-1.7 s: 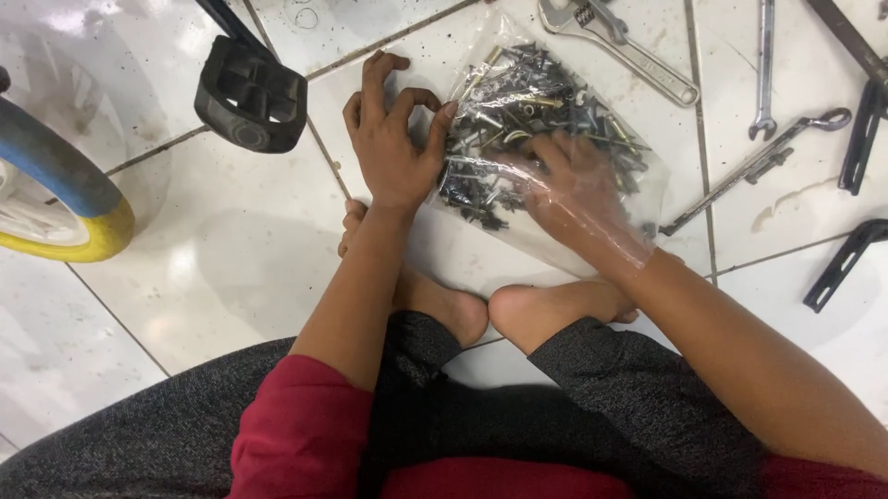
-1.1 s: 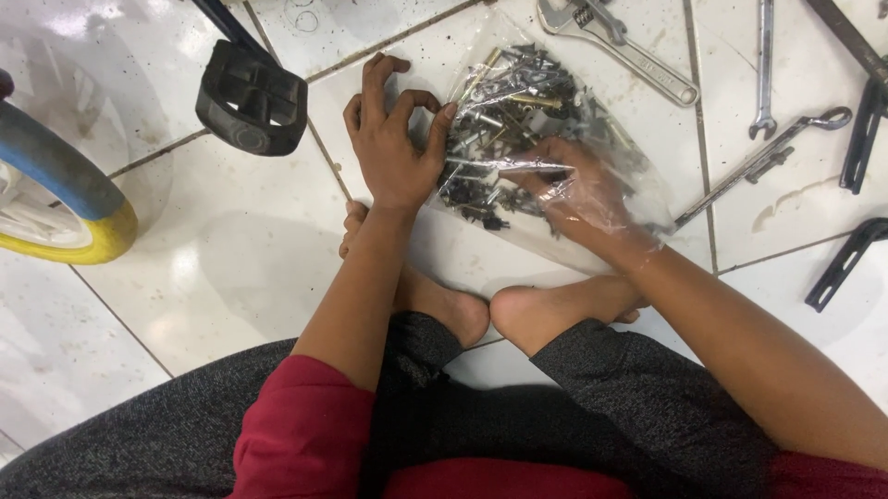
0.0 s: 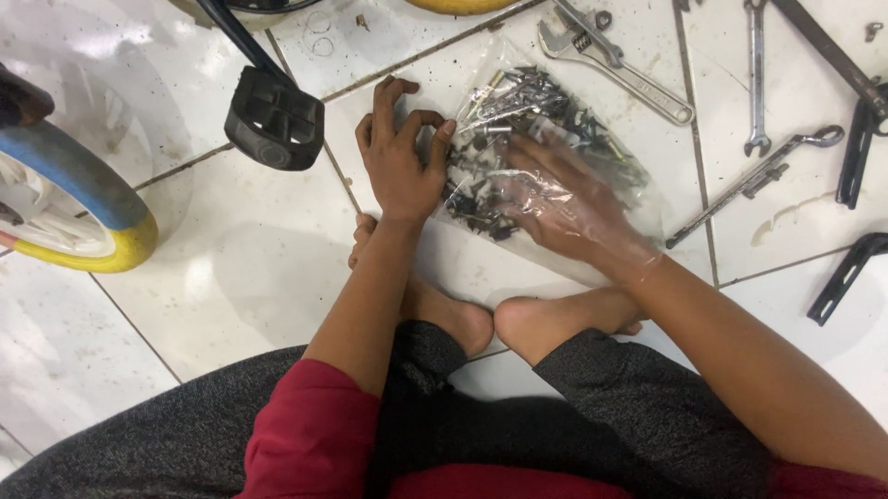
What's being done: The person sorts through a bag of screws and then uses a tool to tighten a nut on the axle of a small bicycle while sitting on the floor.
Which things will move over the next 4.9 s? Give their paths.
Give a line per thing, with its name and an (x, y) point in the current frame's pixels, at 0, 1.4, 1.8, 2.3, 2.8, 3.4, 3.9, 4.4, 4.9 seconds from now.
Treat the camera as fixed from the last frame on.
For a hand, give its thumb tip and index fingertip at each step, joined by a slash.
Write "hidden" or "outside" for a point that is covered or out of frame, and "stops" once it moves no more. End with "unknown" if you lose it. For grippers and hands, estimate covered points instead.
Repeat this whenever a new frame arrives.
small metal nut: hidden hidden hidden hidden (614, 14) (626, 4) outside outside outside
right hand: (509, 201)/(519, 147) (502, 157)/(504, 151) (596, 242)/(589, 211) (694, 99)/(696, 83) (631, 10)/(622, 8) (627, 5)/outside outside outside outside

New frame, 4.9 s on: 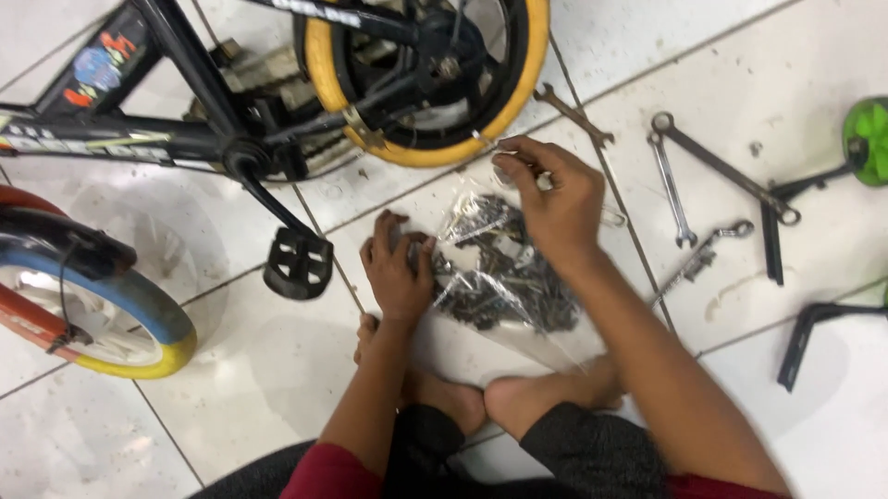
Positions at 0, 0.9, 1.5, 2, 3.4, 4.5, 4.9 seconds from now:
clear plastic bag of screws: (499, 270) (519, 264) (518, 266) (507, 266) (523, 407) (532, 344) (506, 325)
left hand: (434, 238)/(422, 245) (581, 365)/(572, 305) (506, 313)/(520, 293) (517, 350)/(529, 317) (464, 385)/(428, 404) (482, 346)/(473, 354) (474, 321)/(470, 326)
right hand: (499, 152)/(505, 145) (572, 314)/(567, 299) (589, 302)/(613, 295) (584, 291)/(585, 280) (622, 419)/(614, 423) (567, 367)/(562, 380) (549, 346)/(524, 327)

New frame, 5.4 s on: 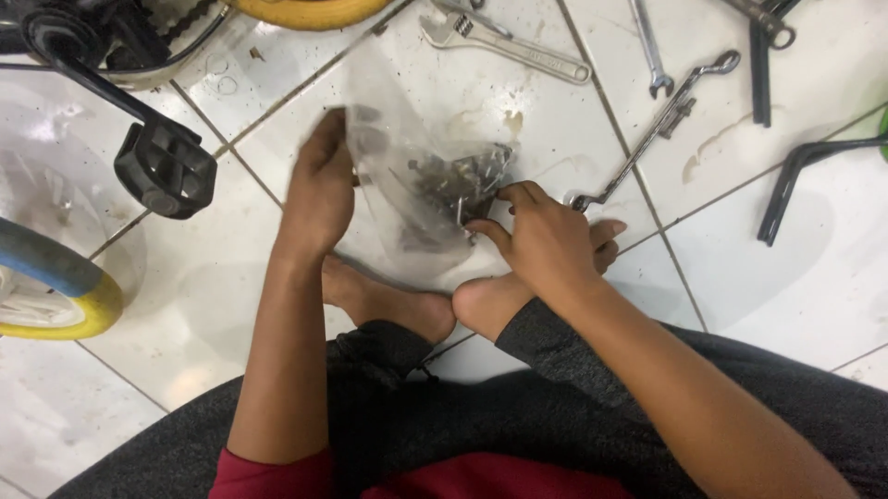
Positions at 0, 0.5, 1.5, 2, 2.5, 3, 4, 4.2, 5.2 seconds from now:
clear plastic bag of screws: (437, 180) (424, 171) (409, 157) (408, 151) (410, 150) (413, 151) (416, 155) (412, 155) (428, 173)
left hand: (360, 126)/(369, 108) (416, 185)/(371, 114) (397, 174)/(315, 106) (413, 188)/(361, 132) (411, 230)/(322, 111) (390, 185)/(313, 114) (390, 169)/(377, 146) (414, 193)/(375, 123) (459, 241)/(425, 155)
right hand: (471, 226)/(501, 199) (466, 151)/(484, 180) (455, 175)/(483, 119) (449, 173)/(489, 140) (450, 202)/(483, 140) (455, 183)/(483, 146) (441, 190)/(478, 136) (442, 185)/(479, 133) (424, 200)/(445, 157)

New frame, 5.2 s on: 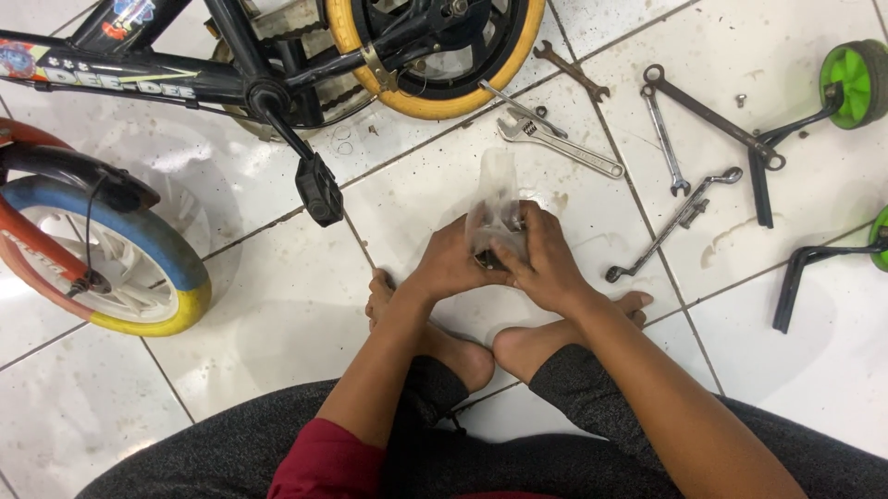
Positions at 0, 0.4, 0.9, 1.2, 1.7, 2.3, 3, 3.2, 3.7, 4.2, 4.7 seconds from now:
clear plastic bag of screws: (495, 225) (495, 220) (495, 216) (495, 222) (492, 250) (485, 234) (493, 205) (506, 216) (503, 201) (500, 200) (496, 197)
left hand: (514, 282)/(491, 213) (523, 258)/(489, 209) (497, 258)/(433, 185) (502, 268)/(439, 199) (435, 309)/(430, 275) (455, 318)/(472, 274) (461, 293)/(490, 268) (464, 292)/(496, 277) (442, 269)/(477, 246) (437, 290)/(481, 254) (433, 280)/(473, 248)
right hand: (492, 243)/(511, 214) (481, 257)/(526, 181) (510, 248)/(536, 203) (511, 254)/(542, 195) (494, 274)/(540, 188) (519, 293)/(495, 242) (536, 267)/(499, 228) (563, 253)/(528, 212) (556, 291)/(516, 269) (530, 267)/(509, 255) (521, 271)/(506, 246)

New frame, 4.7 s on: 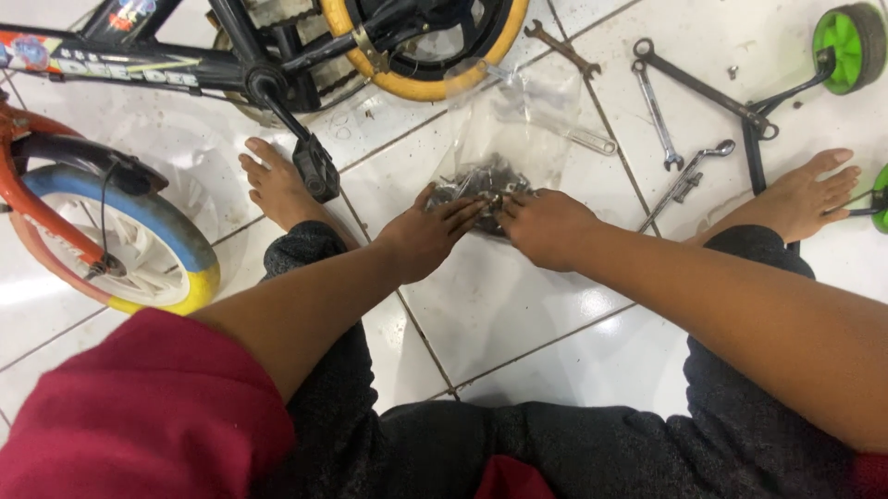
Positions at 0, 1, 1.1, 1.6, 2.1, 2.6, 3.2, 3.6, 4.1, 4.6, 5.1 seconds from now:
left hand: (433, 251)/(471, 220) (421, 243)/(450, 200) (417, 246)/(439, 194) (443, 241)/(463, 211) (435, 243)/(465, 203) (420, 246)/(457, 204) (414, 232)/(445, 198) (418, 239)/(451, 204) (432, 242)/(466, 218) (427, 242)/(467, 210) (433, 233)/(458, 204)
right hand: (518, 240)/(504, 218) (555, 217)/(509, 191) (550, 226)/(516, 209) (552, 244)/(520, 219) (558, 234)/(525, 215) (555, 239)/(518, 217) (545, 243)/(507, 226) (555, 231)/(521, 220) (560, 227)/(512, 219) (553, 225)/(505, 209) (553, 228)/(508, 207)

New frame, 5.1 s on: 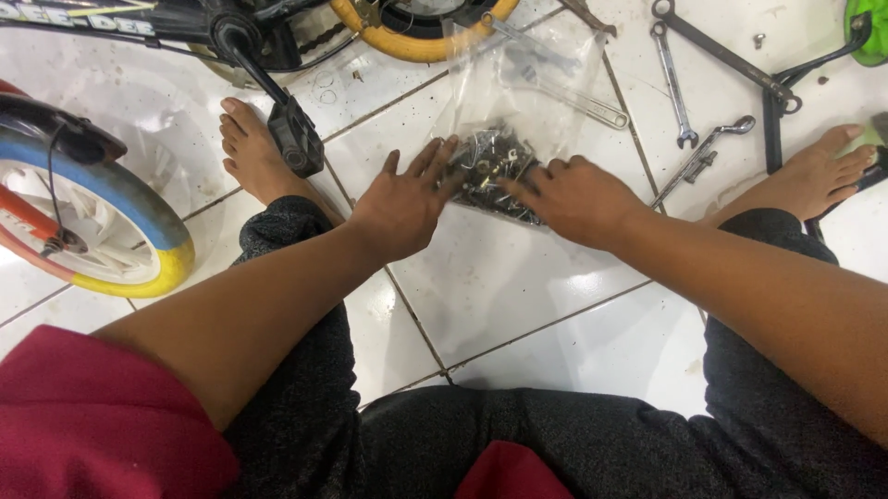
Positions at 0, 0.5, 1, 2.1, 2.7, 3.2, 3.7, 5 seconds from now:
left hand: (427, 212)/(454, 180) (482, 179)/(452, 156) (463, 181)/(451, 181) (439, 213)/(458, 189) (405, 194)/(410, 150) (448, 179)/(438, 176) (453, 146)/(439, 161) (467, 182)/(446, 185)
right hand: (556, 207)/(508, 184) (555, 171)/(585, 160) (553, 166)/(573, 167) (565, 222)/(531, 195) (572, 220)/(523, 208) (582, 211)/(530, 205) (593, 219)/(538, 203) (593, 189)/(530, 165)

